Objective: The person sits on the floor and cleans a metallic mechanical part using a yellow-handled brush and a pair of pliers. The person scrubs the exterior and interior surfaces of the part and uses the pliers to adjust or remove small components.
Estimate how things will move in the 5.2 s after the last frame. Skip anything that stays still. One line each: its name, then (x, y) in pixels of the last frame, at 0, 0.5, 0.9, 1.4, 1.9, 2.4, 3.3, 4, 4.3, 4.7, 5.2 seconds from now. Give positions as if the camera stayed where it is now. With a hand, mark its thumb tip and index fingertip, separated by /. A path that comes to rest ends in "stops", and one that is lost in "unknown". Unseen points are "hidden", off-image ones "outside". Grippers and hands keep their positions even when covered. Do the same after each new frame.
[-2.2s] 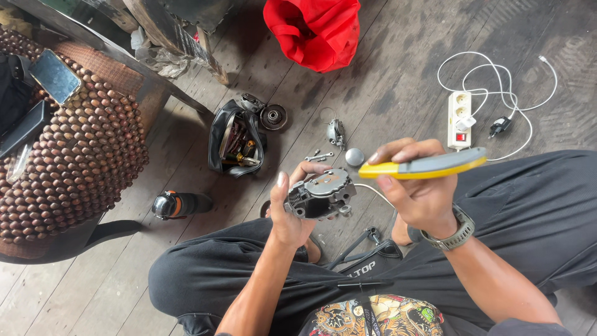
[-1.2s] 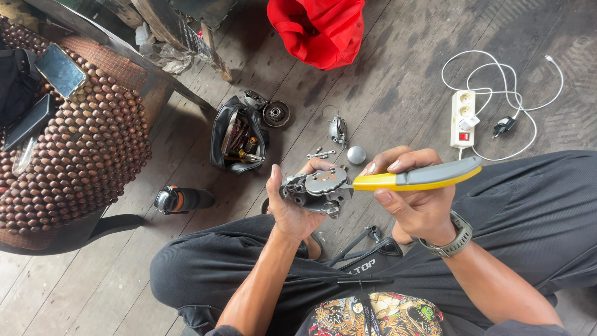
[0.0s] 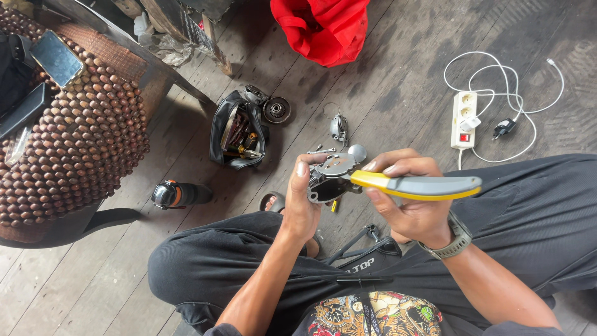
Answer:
gray metal mechanical part: (331, 178) (331, 178) (327, 179) (327, 182) (325, 182) (327, 183) (325, 184) (320, 189) stops
yellow and gray utility knife: (415, 186) (423, 178) (431, 165) (424, 178) (429, 170) (426, 180) (436, 167) (419, 183) (415, 182) (413, 178) (413, 185)
left hand: (301, 166)/(328, 158) (303, 165)/(327, 156) (293, 163)/(326, 156) (289, 171)/(335, 157) (289, 171)/(333, 158) (290, 170)/(334, 157) (286, 167)/(337, 157) (282, 158)/(335, 168) (283, 158)/(337, 169) (285, 160)/(339, 174) (288, 161)/(339, 173)
right hand: (368, 186)/(391, 176) (372, 178)/(397, 170) (384, 166)/(409, 159) (382, 180)/(406, 170) (383, 174)/(406, 166) (381, 180)/(405, 172) (393, 172)/(415, 164) (375, 188)/(396, 178) (374, 186)/(395, 175) (373, 186)/(393, 176) (372, 191)/(392, 181)

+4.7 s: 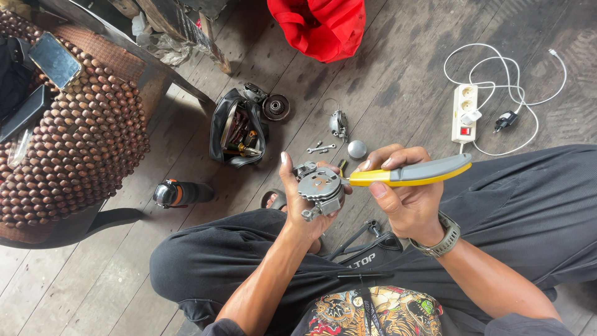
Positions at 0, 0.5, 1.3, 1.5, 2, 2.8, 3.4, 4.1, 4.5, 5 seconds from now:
gray metal mechanical part: (320, 189) (321, 188) (322, 186) (323, 186) (325, 184) (326, 179) (330, 177) (334, 167) (330, 167) (327, 166)
yellow and gray utility knife: (410, 173) (411, 180) (413, 173) (408, 180) (415, 171) (416, 170) (415, 170) (416, 164) (409, 167) (412, 156)
left hand: (284, 157)/(338, 169) (286, 157)/(338, 169) (283, 156)/(338, 167) (283, 155)/(338, 167) (282, 155)/(338, 164) (279, 156)/(333, 159) (289, 158)/(331, 153) (303, 163)/(328, 148) (312, 170)/(324, 154) (309, 168)/(319, 151)
right hand: (371, 181)/(390, 170) (370, 186)/(389, 175) (370, 183)/(390, 172) (368, 186)/(386, 175) (373, 181)/(391, 170) (375, 178)/(395, 168) (374, 176)/(394, 167) (371, 171)/(391, 161) (370, 171)/(389, 160) (377, 163)/(391, 152)

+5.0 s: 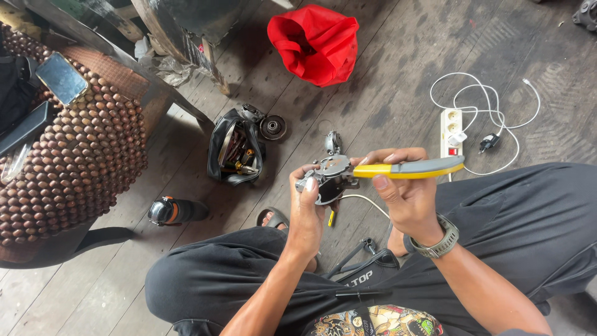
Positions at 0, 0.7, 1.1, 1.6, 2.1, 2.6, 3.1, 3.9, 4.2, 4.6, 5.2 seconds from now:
gray metal mechanical part: (327, 179) (328, 178) (329, 179) (331, 179) (337, 186) (343, 190) stops
yellow and gray utility knife: (408, 169) (408, 173) (410, 172) (411, 172) (408, 152) (400, 158) (396, 159) stops
left hand: (310, 181)/(318, 166) (313, 180)/(320, 166) (315, 179)/(321, 166) (315, 178)/(322, 164) (335, 199)/(323, 172) (372, 207)/(316, 172) (369, 207)/(320, 167) (368, 205)/(331, 170) (362, 203)/(331, 171) (357, 201)/(332, 173) (364, 203)/(335, 173)
right hand: (376, 175)/(388, 165) (373, 179)/(388, 169) (378, 180)/(390, 168) (378, 177)/(393, 165) (381, 151)/(392, 143) (372, 157)/(383, 149) (367, 161)/(379, 150) (371, 158)/(382, 149) (371, 158)/(381, 149) (368, 158)/(380, 149) (365, 160)/(377, 151)

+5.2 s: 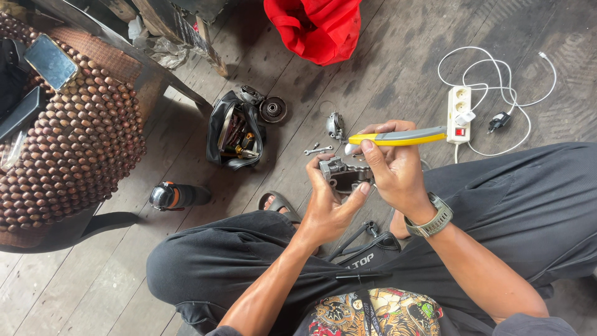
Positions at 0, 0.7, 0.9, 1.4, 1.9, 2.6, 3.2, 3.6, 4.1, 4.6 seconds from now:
yellow and gray utility knife: (397, 137) (399, 137) (397, 137) (413, 138) (386, 148) (381, 161) (382, 163) stops
left hand: (364, 188)/(335, 157) (358, 186)/(335, 159) (359, 183)/(336, 157) (353, 180)/(332, 157) (352, 182)/(340, 164) (346, 183)/(348, 161) (347, 188)/(348, 167) stops
right hand: (364, 144)/(377, 134) (367, 141)/(379, 131) (366, 143)/(378, 132) (383, 134)/(392, 122) (363, 149)/(366, 136) (360, 158)/(361, 141) (362, 162)/(361, 147) stops

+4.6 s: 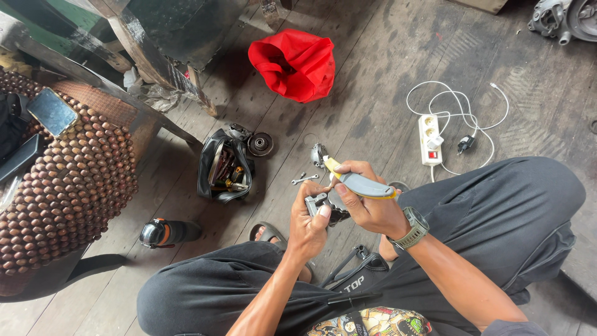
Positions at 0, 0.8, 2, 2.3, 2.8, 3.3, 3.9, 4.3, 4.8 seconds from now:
gray metal mechanical part: (326, 204) (328, 204) (335, 207) (335, 208) (334, 209) (335, 205) (313, 187) (306, 184) (305, 183)
yellow and gray utility knife: (360, 182) (361, 181) (357, 182) (359, 183) (362, 184) (368, 174) (375, 135) (356, 143) (364, 169)
left hand: (327, 207)/(328, 193) (328, 204)/(327, 192) (338, 212)/(326, 201) (338, 210)/(327, 201) (329, 208)/(324, 194) (328, 205)/(321, 197) (315, 191)/(297, 185) (309, 189)/(293, 178) (318, 199)/(294, 184)
right hand: (342, 184)/(338, 171) (341, 184)/(339, 169) (339, 188)/(339, 174) (341, 189)/(339, 176) (342, 192)/(342, 173) (349, 183)/(347, 164) (358, 134)/(359, 126) (347, 145)/(353, 134) (360, 178)/(363, 162)

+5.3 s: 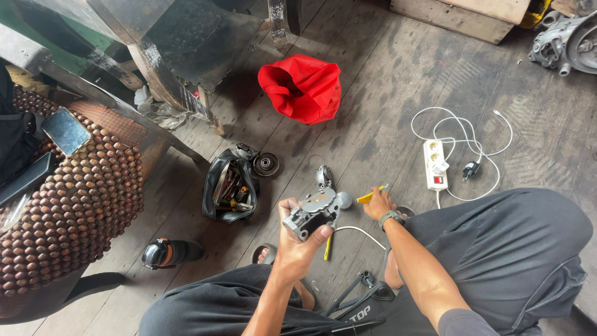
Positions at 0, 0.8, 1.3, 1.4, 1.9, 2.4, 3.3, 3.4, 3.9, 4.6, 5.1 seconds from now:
gray metal mechanical part: (312, 214) (306, 210) (290, 205) (288, 207) (286, 203) (285, 207) (307, 197) (310, 194) (329, 182) (326, 197) (325, 200)
yellow and gray utility knife: (371, 195) (367, 200) (372, 194) (372, 194) (360, 202) (366, 200) stops
yellow-handled wire brush: (329, 241) (329, 241) (329, 241) (329, 241) (329, 241) (329, 241) (357, 198) (362, 191) (387, 153) (389, 166) (378, 158)
left hand: (328, 229)/(299, 211) (321, 222)/(295, 211) (314, 217)/(278, 204) (312, 216)/(276, 202) (308, 214)/(273, 199) (313, 215)/(274, 195) (336, 213)/(296, 187) (339, 207)/(301, 182) (350, 196)/(320, 167) (341, 209)/(321, 180) (341, 211)/(324, 182)
right hand: (366, 204)/(372, 189) (368, 210)/(369, 194) (344, 211)/(350, 193) (344, 212)/(352, 193) (365, 198)/(368, 187) (336, 224)/(336, 217) (336, 241)/(330, 227) (338, 229)/(332, 219) (388, 167)/(385, 150) (400, 177)/(396, 167) (391, 163)/(389, 159)

